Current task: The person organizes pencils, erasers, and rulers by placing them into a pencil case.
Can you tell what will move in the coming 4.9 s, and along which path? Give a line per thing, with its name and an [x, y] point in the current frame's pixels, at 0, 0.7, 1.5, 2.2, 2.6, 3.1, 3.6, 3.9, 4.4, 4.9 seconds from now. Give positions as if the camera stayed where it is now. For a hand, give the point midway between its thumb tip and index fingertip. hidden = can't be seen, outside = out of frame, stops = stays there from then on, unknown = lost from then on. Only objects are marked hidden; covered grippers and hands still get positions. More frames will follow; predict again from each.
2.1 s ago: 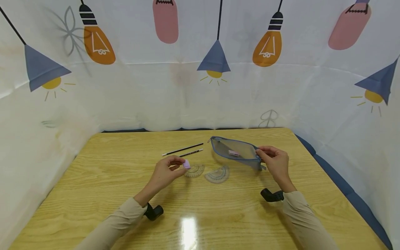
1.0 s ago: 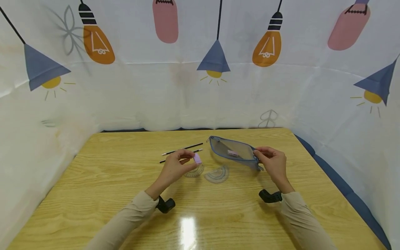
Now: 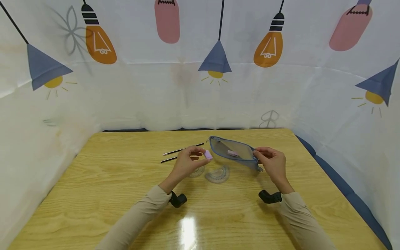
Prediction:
small purple eraser: [208, 156] [213, 153] [217, 152] [216, 152] [218, 152] [218, 153] stops
left hand: [208, 158] [214, 156] [218, 155] [217, 155] [219, 154] [220, 155] [220, 156] stops

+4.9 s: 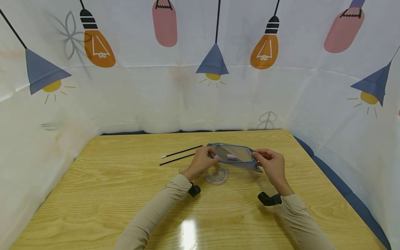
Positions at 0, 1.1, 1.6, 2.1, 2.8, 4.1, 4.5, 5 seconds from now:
small purple eraser: [217, 157] [225, 151] stops
left hand: [219, 159] [217, 155] [215, 154] [211, 157] [206, 161] [197, 173] [197, 175] [195, 176]

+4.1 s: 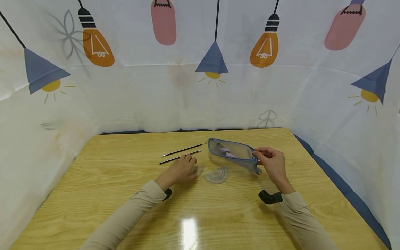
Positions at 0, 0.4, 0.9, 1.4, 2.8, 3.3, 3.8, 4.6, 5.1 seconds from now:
clear plastic protractor: [198, 171] [198, 171] [198, 171] [198, 171] [199, 170] [201, 167] [201, 164] [203, 160] [206, 159]
left hand: [197, 172] [197, 173] [195, 175] [194, 175] [196, 172] [198, 169] [200, 165] [204, 163] [207, 161]

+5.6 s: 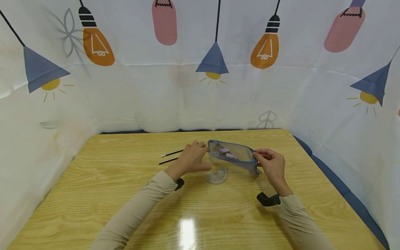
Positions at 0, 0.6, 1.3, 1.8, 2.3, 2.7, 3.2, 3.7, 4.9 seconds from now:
clear plastic protractor: [211, 158] [215, 155] [216, 152] [217, 151] [219, 152] [221, 151] [224, 152] [225, 151] [230, 153]
left hand: [211, 160] [216, 159] [217, 155] [220, 155] [222, 155] [223, 155] [226, 155] [228, 155] [231, 157]

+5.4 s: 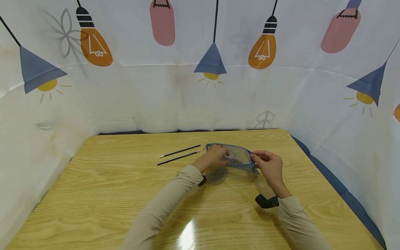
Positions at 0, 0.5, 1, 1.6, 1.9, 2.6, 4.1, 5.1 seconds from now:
left hand: [230, 160] [230, 161] [229, 162] [228, 163] [229, 161] [229, 158] [220, 160] [216, 167]
right hand: [254, 155] [253, 156] [254, 156] [255, 156] [255, 156] [254, 155] [258, 152] [261, 152]

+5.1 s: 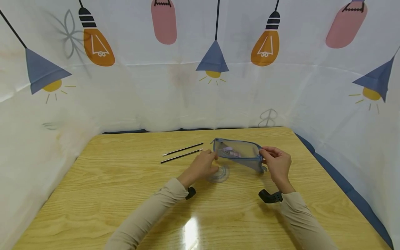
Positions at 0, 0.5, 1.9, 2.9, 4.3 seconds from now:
left hand: [219, 165] [222, 171] [222, 178] [220, 178] [226, 181]

